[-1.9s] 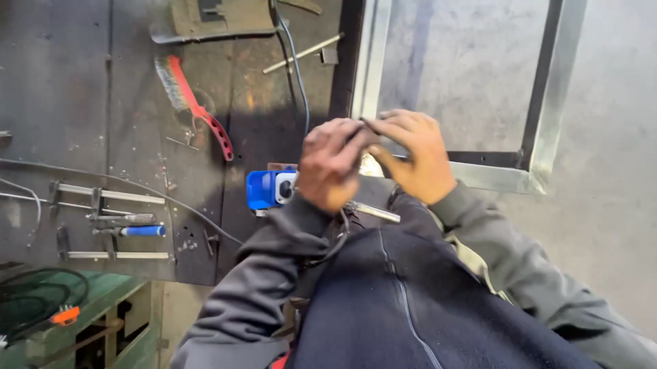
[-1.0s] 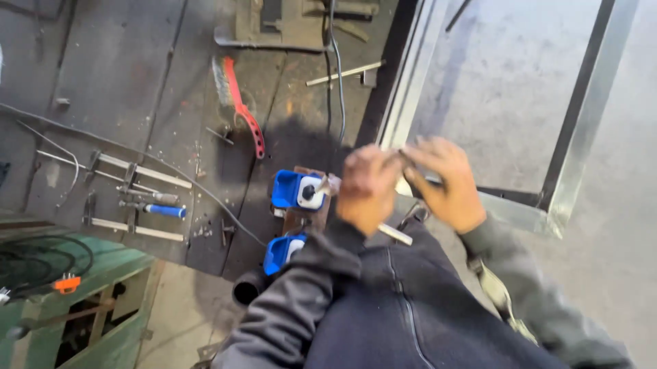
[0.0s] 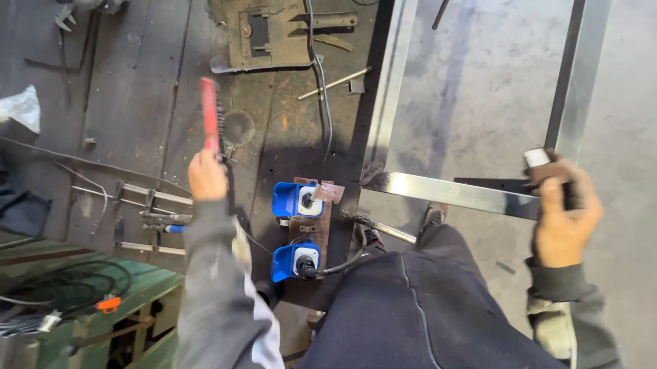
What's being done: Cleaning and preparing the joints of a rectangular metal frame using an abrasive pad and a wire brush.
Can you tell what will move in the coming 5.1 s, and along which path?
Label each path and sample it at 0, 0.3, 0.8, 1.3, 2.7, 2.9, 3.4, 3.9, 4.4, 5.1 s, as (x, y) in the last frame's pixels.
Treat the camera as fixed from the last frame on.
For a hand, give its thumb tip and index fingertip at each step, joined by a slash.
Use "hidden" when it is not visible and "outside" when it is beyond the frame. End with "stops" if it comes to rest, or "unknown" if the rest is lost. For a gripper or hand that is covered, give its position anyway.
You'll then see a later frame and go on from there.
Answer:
red-handled wire brush: (211, 135) (373, 217) (413, 225) (390, 218) (392, 164) (392, 209) (385, 161) (378, 203) (372, 188) (386, 185)
abrasive pad wrapped on a metal block: (547, 172) (569, 150) (553, 160) (550, 158) (559, 154) (558, 150) (554, 153) stops
left hand: (213, 146)/(223, 166) (365, 252)/(359, 240) (394, 249)/(383, 254) (386, 248)/(375, 248) (388, 206)/(382, 213) (387, 243)/(380, 240) (383, 202)/(374, 200) (375, 241)/(357, 230) (370, 227)/(371, 231) (386, 226)/(371, 223)
right hand: (547, 180)/(549, 163) (566, 158)/(573, 138) (557, 168)/(558, 142) (554, 169)/(557, 142) (554, 162)/(564, 135) (557, 160)/(565, 133) (555, 163)/(560, 135) stops

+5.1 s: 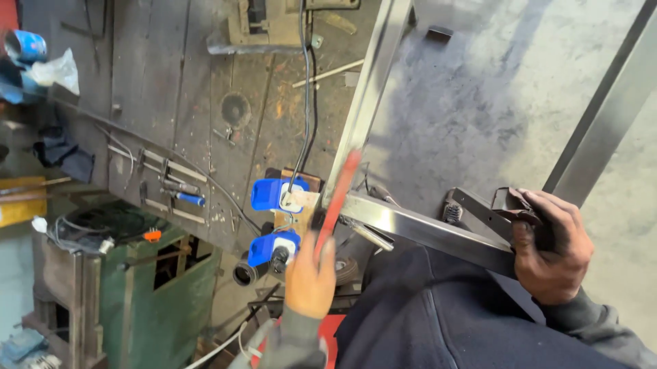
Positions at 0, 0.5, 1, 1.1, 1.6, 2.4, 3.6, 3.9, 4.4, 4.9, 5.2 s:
red-handled wire brush: (333, 213) (335, 223) (320, 241) (327, 204) (311, 249) (318, 199) (301, 214) (309, 213) (315, 213) (317, 210) (329, 203)
abrasive pad wrapped on a metal block: (519, 209) (517, 210) (522, 206) (520, 206) (519, 206) (515, 206) (514, 197) (511, 202) (515, 201) (513, 200) (508, 196)
left hand: (331, 249)/(323, 240) (333, 262)/(321, 252) (318, 268)/(321, 258) (323, 245)/(326, 243) (306, 274)/(317, 280) (303, 236)/(309, 204) (278, 236)/(297, 211) (285, 235)/(301, 209) (292, 239)/(306, 213) (291, 237)/(304, 209) (301, 230)/(313, 202)
right hand: (518, 221)/(532, 194) (516, 222)/(529, 196) (520, 219)/(535, 195) (519, 220)/(533, 197) (517, 217)/(532, 194) (514, 216)/(529, 192) (508, 202)/(529, 184) (507, 204)/(529, 186) (507, 208)/(526, 191) (508, 210)/(527, 188) (511, 211)/(519, 188)

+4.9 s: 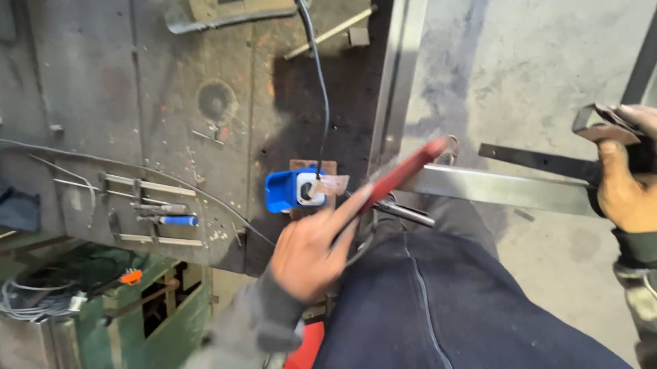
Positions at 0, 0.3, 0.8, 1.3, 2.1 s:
red-handled wire brush: (378, 192) (392, 179) (371, 175) (382, 174) (381, 153)
abrasive pad wrapped on a metal block: (608, 128) (600, 125) (617, 125) (623, 125) (619, 118)
left hand: (351, 232)/(362, 193) (360, 221)/(373, 182) (349, 220)/(341, 186) (361, 210)/(353, 188) (370, 188)/(356, 169)
right hand: (603, 141)/(625, 109) (604, 142)/(619, 110) (618, 139)/(632, 106) (614, 135)/(640, 107) (614, 133)/(638, 108)

